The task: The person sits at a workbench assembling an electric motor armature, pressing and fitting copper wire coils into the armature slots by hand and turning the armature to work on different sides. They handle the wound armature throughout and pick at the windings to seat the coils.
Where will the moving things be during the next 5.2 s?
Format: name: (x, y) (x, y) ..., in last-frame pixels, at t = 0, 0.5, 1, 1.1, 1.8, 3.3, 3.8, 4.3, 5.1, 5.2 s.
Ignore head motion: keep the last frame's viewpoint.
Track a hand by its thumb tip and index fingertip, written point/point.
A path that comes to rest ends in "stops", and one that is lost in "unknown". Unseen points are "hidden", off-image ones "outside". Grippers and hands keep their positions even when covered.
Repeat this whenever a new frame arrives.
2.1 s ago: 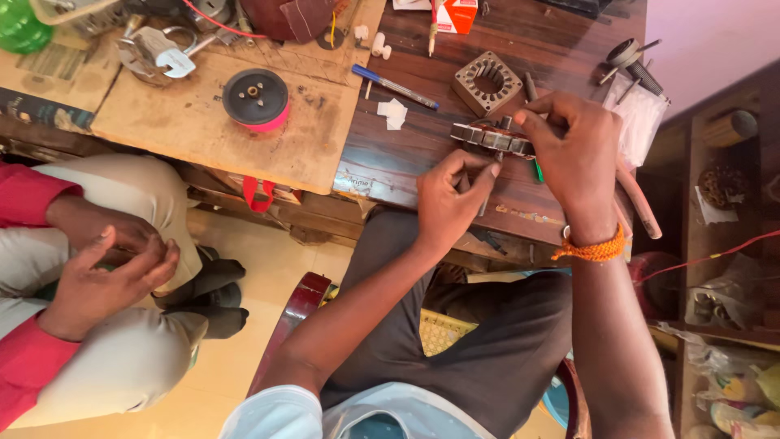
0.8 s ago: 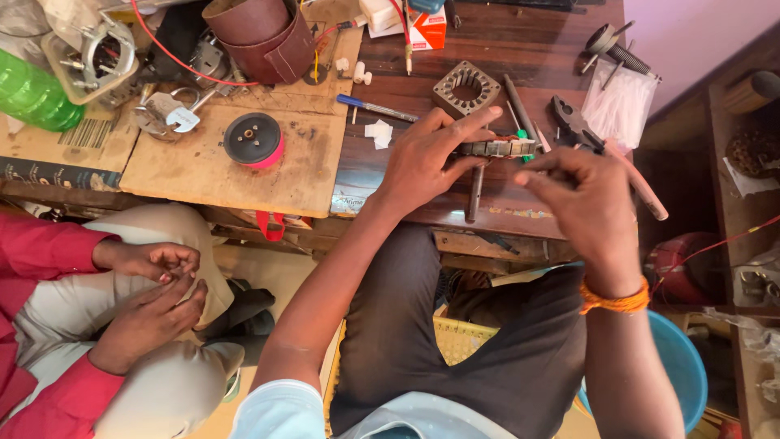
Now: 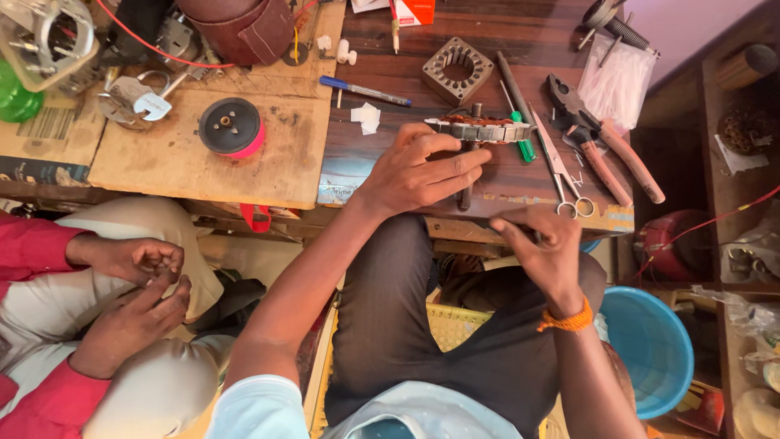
left hand: (466, 174)/(478, 168) (470, 167)/(480, 163) (476, 154)/(472, 152) (477, 153)/(474, 151) (482, 148)/(475, 156) unknown
right hand: (498, 225)/(503, 219) (533, 215)/(531, 212) (505, 116)/(507, 106) (504, 111)/(505, 103) (527, 91)/(532, 88) (513, 261)/(513, 268) (494, 300)/(493, 298) (480, 286)/(479, 282) (467, 270)/(464, 263) (466, 271)/(463, 264)

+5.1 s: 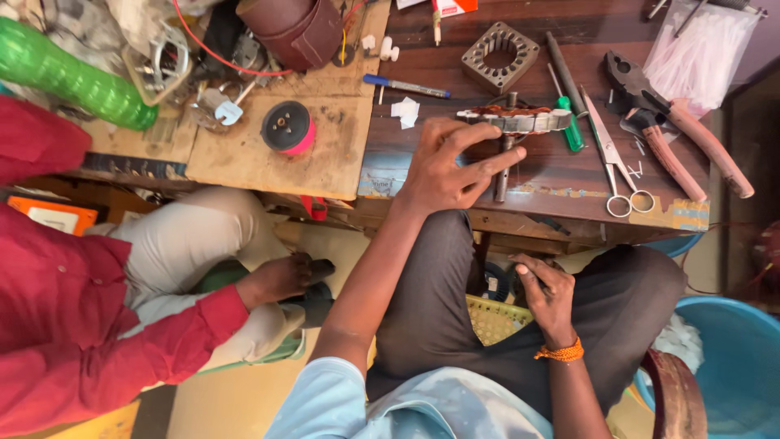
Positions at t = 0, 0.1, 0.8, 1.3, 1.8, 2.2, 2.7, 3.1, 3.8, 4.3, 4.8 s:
copper-wound motor armature on shaft: (514, 122) (513, 122) (518, 117) (526, 115) (528, 119) (548, 122) (524, 121) (541, 124) (527, 115) (533, 118) (536, 124)
left hand: (488, 160)/(515, 150) (489, 153)/(517, 147) (506, 142)/(493, 143) (516, 142)/(510, 150) (520, 135)/(514, 149) (543, 136)/(542, 97) (522, 141)/(515, 61) (522, 150)/(541, 121) (516, 153)/(514, 155) (533, 140)/(534, 146) (539, 139)/(540, 74)
right hand: (519, 265)/(517, 258) (518, 266)/(515, 259) (627, 151)/(636, 154) outside outside (663, 20)/(661, 13) (608, 227)/(606, 220) (528, 250)/(521, 238) (558, 93)/(566, 89) (578, 45)/(589, 42) (652, 90)/(650, 90)

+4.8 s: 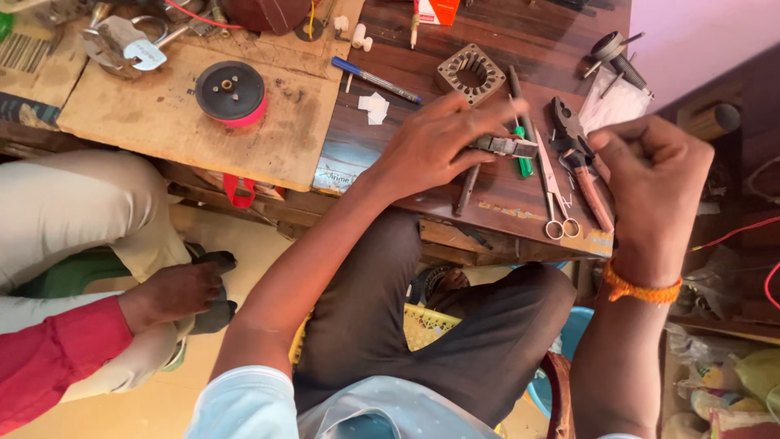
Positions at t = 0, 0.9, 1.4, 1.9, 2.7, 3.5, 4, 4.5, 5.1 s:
copper-wound motor armature on shaft: (497, 146) (491, 145) (485, 132) (484, 130) (486, 132) (489, 130) (486, 131) (487, 129) (488, 124)
left hand: (492, 160)/(515, 101) (477, 155)/(499, 120) (437, 136)/(432, 87) (429, 136)/(426, 112) (430, 138)/(427, 117) (432, 138)/(430, 118) (438, 165)/(454, 155) (487, 175)/(492, 164) (482, 145)/(484, 150)
right hand: (595, 137)/(593, 137) (473, 207)/(480, 206) (478, 199)/(483, 197) (480, 199)/(487, 198) (484, 207)/(487, 201) (498, 208)/(499, 197) (496, 212)/(495, 196) (550, 202)/(549, 189) (512, 86)/(517, 84)

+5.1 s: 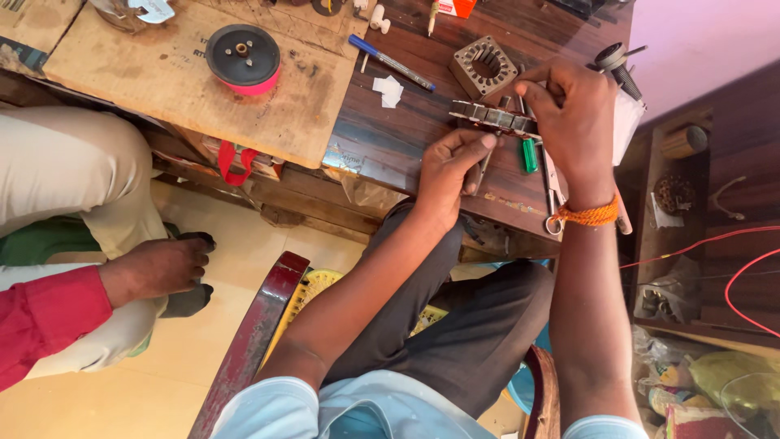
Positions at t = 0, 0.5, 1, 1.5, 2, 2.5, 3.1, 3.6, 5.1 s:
left hand: (489, 139)/(489, 145) (512, 145)/(505, 140) (500, 146)/(522, 69) (494, 143)/(507, 113) (477, 162)/(496, 151) (490, 148)/(482, 156) (492, 141)/(485, 149) (504, 138)/(534, 74) (484, 160)/(499, 153)
right hand: (524, 84)/(529, 81) (551, 91)/(551, 90) (559, 143)/(559, 141) (498, 177)/(499, 172) (532, 182)/(535, 172) (507, 110)/(516, 104) (514, 90)/(517, 86) (559, 122)/(557, 122) (498, 194)/(502, 184)

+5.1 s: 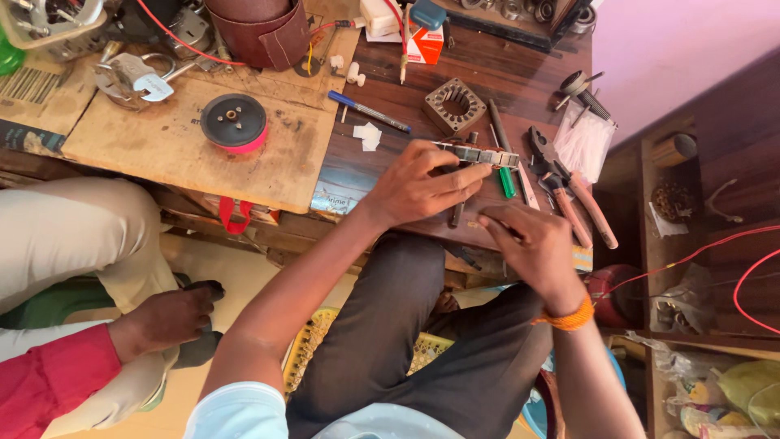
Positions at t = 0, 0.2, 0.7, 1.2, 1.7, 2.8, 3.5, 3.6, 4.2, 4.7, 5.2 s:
copper-wound motor armature on shaft: (475, 156) (471, 155) (467, 151) (472, 152) (477, 156) (476, 161) (443, 159) (446, 157) (421, 145) (471, 160) (475, 160)
left hand: (464, 190)/(477, 183) (468, 194)/(474, 185) (460, 164)/(461, 172) (465, 167)/(470, 172) (473, 173)/(470, 157) (459, 176)/(476, 142) (417, 173)/(432, 135) (417, 172)/(430, 128) (402, 149)/(426, 125) (420, 188)/(454, 180) (440, 183)/(460, 173)
right hand: (482, 221)/(484, 211) (508, 210)/(508, 201) (475, 132)/(476, 125) (487, 124)/(485, 120) (498, 126)/(497, 121) (470, 207)/(460, 196) (443, 217)/(438, 198) (440, 217)/(434, 195) (413, 206)/(405, 184) (443, 210)/(443, 202) (452, 208)/(450, 199)

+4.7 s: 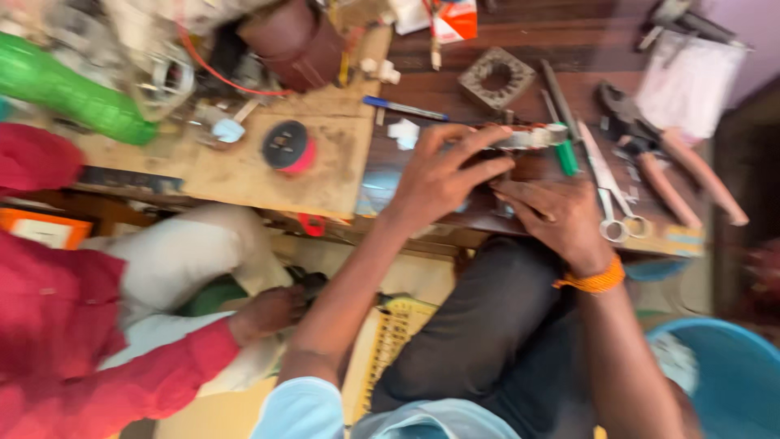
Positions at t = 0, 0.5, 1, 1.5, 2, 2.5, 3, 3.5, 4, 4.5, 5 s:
left hand: (468, 177)/(501, 164) (485, 170)/(505, 156) (494, 174)/(515, 159) (516, 157)/(518, 154) (530, 155)/(530, 160) (533, 167)/(517, 135) (523, 153)/(527, 105) (518, 154)/(524, 105) (517, 154)/(523, 97) (514, 159)/(526, 122) (516, 158)/(525, 120)
right hand: (500, 196)/(498, 187) (510, 193)/(504, 183) (544, 189)/(547, 178) (529, 111)/(534, 104) (550, 90)/(554, 86) (595, 90)/(599, 88) (588, 179)/(587, 168) (576, 158)/(582, 153) (590, 165)/(591, 157) (560, 191)/(558, 181) (539, 203)/(531, 189)

